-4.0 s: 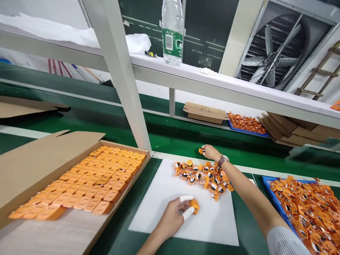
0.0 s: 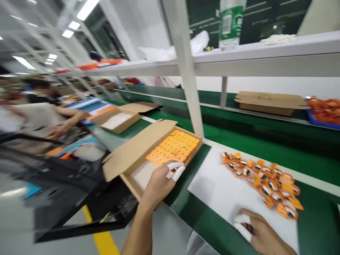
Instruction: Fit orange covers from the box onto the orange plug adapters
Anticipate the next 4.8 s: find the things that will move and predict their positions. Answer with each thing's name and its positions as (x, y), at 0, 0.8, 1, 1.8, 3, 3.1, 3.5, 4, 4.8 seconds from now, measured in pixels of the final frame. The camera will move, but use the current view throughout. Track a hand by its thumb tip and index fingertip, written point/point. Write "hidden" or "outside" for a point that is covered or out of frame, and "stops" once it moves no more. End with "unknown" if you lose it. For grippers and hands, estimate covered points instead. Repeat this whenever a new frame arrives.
orange plug adapter with cover: (287, 210) (293, 213) (295, 229) (249, 186) (247, 185) (247, 185) (249, 187) (253, 187) (256, 186)
left hand: (179, 169)/(182, 166) (245, 211)/(262, 222) (249, 210)/(252, 206) (248, 191)/(248, 179) (247, 195)/(246, 180) (246, 195)/(245, 181) (246, 196)/(245, 182) (245, 195)/(247, 183) (243, 196)/(243, 181)

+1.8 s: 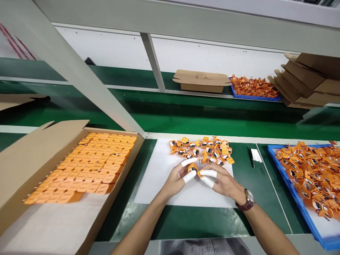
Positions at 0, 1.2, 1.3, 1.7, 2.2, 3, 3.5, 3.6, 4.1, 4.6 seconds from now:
left hand: (197, 172)/(198, 160) (196, 176)/(195, 163) (196, 176)/(194, 164) (195, 178)/(194, 165) (194, 178)/(195, 165) (192, 180)/(191, 166) (194, 181)/(193, 166) stops
right hand: (204, 180)/(198, 174) (203, 180)/(198, 170) (204, 178)/(198, 172) (202, 181)/(199, 172) (206, 178)/(203, 176) (209, 177)/(209, 174) (208, 178)/(205, 175) (208, 178)/(204, 175) stops

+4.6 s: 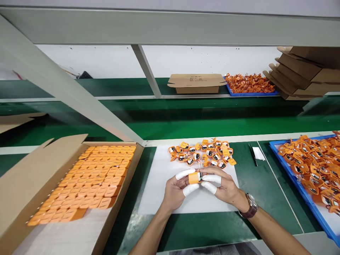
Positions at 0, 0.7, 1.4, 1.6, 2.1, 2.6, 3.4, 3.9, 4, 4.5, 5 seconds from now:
right hand: (206, 185)/(203, 180) (203, 182)/(200, 177) (197, 188)/(190, 180) (197, 188)/(190, 180) (203, 180)/(197, 170) (205, 182)/(202, 172) (203, 181)/(197, 173) (204, 178)/(200, 173) (204, 178)/(200, 173) (205, 177)/(200, 172) (204, 180)/(200, 174)

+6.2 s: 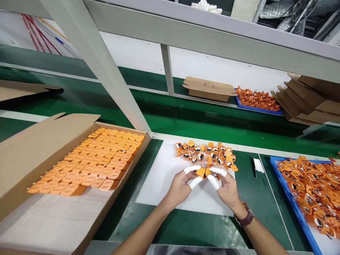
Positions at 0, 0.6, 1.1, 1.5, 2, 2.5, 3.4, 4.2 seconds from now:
orange plug adapter with cover: (202, 172) (202, 174) (201, 175) (196, 183) (197, 182) (196, 181) (196, 181) (194, 180)
left hand: (201, 179)/(199, 168) (201, 179)/(202, 167) (200, 178)/(201, 168) (194, 187)/(196, 179) (194, 187)/(197, 179) (195, 187)/(197, 178) (196, 188)/(196, 178) (192, 180)/(195, 174)
right hand: (211, 177)/(210, 171) (209, 179)/(207, 173) (204, 183)/(204, 171) (197, 188)/(196, 176) (198, 187)/(196, 176) (198, 186)/(196, 176) (198, 185)/(195, 177) (198, 187)/(197, 173)

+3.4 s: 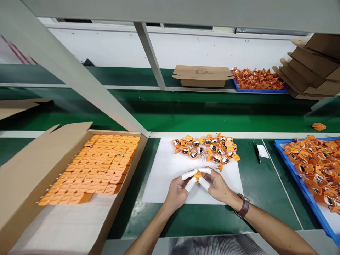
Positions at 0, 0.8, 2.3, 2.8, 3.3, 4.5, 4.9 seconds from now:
left hand: (198, 182)/(197, 172) (192, 175)/(195, 168) (196, 181)/(196, 169) (194, 177)/(197, 171) (195, 176)/(195, 171) (197, 183)/(193, 171) (197, 184)/(197, 173)
right hand: (199, 179)/(196, 172) (200, 181)/(197, 168) (201, 185)/(196, 178) (203, 178)/(201, 172) (202, 182)/(197, 174) (202, 182)/(195, 180) (199, 183)/(198, 169)

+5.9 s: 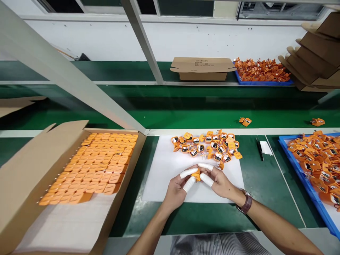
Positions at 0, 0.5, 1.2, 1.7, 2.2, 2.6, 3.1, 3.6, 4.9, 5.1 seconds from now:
orange plug adapter with cover: (197, 175) (196, 175) (198, 176) (197, 175) (196, 175) (196, 179) (194, 181) (192, 181) (191, 177) (191, 178)
orange plug adapter with loose cover: (245, 122) (245, 122) (245, 122) (245, 122) (245, 122) (245, 122) (184, 122) (146, 151) (133, 162) (139, 159)
left hand: (196, 179)/(198, 171) (197, 181)/(198, 173) (198, 179)/(200, 173) (197, 180)/(198, 172) (197, 180)/(199, 171) (196, 180)/(199, 174) (197, 183)/(198, 177) (193, 184)/(197, 179) (190, 186)/(198, 179) (190, 187)/(197, 180)
right hand: (202, 177)/(197, 167) (199, 178)/(196, 168) (202, 179)/(197, 165) (201, 179)/(197, 165) (199, 178)/(197, 164) (212, 149)/(208, 134) (186, 123)/(189, 123) (169, 144)/(166, 144) (167, 151)/(166, 153) (168, 149)/(166, 153)

